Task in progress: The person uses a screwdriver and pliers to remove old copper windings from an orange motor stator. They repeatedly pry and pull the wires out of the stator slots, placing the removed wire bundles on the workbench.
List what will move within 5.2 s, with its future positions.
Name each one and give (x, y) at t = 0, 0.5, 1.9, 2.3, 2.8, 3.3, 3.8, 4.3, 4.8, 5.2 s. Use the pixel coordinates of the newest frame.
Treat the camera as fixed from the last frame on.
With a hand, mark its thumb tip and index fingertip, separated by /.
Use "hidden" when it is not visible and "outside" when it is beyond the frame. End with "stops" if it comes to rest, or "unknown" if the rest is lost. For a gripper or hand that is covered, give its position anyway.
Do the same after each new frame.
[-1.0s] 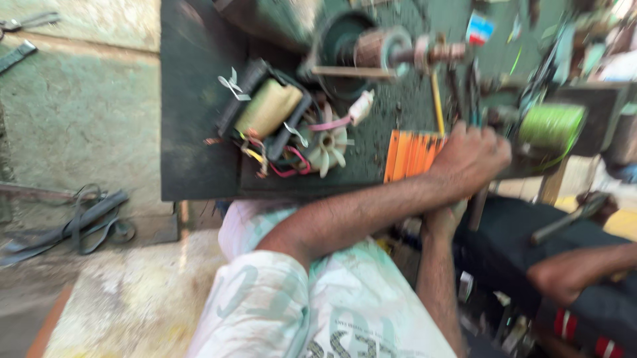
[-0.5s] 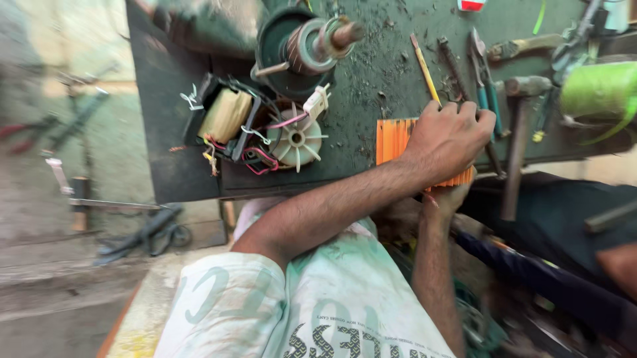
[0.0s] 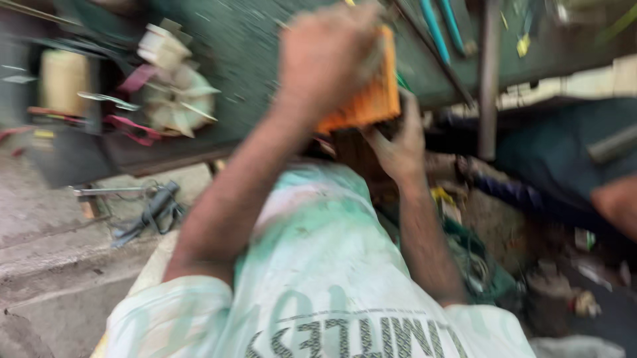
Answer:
orange finned motor stator: (348, 82) (335, 76) (344, 83) (344, 83) (345, 83) (341, 83) (344, 79) (341, 84) (345, 71) (343, 74)
left hand: (380, 46)/(366, 27) (368, 39)/(341, 21) (363, 117)/(387, 61) (366, 114)/(391, 57) (363, 116)/(387, 55) (366, 112)/(390, 49) (367, 112)/(388, 49) (368, 112)/(390, 47) (374, 105)/(389, 47) (379, 109)/(391, 37)
right hand: (358, 119)/(388, 81) (333, 168)/(353, 137) (305, 123)/(321, 104) (304, 131)/(324, 127) (369, 132)/(409, 126) (362, 78)/(430, 62) (348, 70)/(411, 55) (356, 85)/(388, 59) (359, 103)/(403, 68) (389, 136)/(400, 102)

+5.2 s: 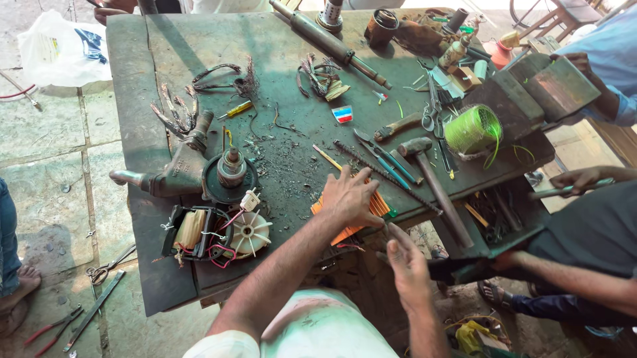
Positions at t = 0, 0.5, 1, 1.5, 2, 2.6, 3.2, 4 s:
orange finned motor stator: (349, 213) (340, 217) (330, 204) (334, 196) (334, 197) (335, 197) (339, 200) (333, 202)
left hand: (379, 229)/(372, 188) (367, 221)/(343, 184) (345, 185)/(307, 180) (341, 182)/(308, 165) (317, 173)/(313, 168) (368, 188)/(363, 187) (369, 197)/(361, 198) (359, 204)/(353, 201)
right hand: (392, 244)/(392, 225) (386, 247)/(390, 219) (358, 234)/(373, 210) (364, 199)/(364, 182) (368, 198)/(369, 184) (374, 199)/(375, 188) (379, 204)/(380, 193) (362, 179)/(364, 163)

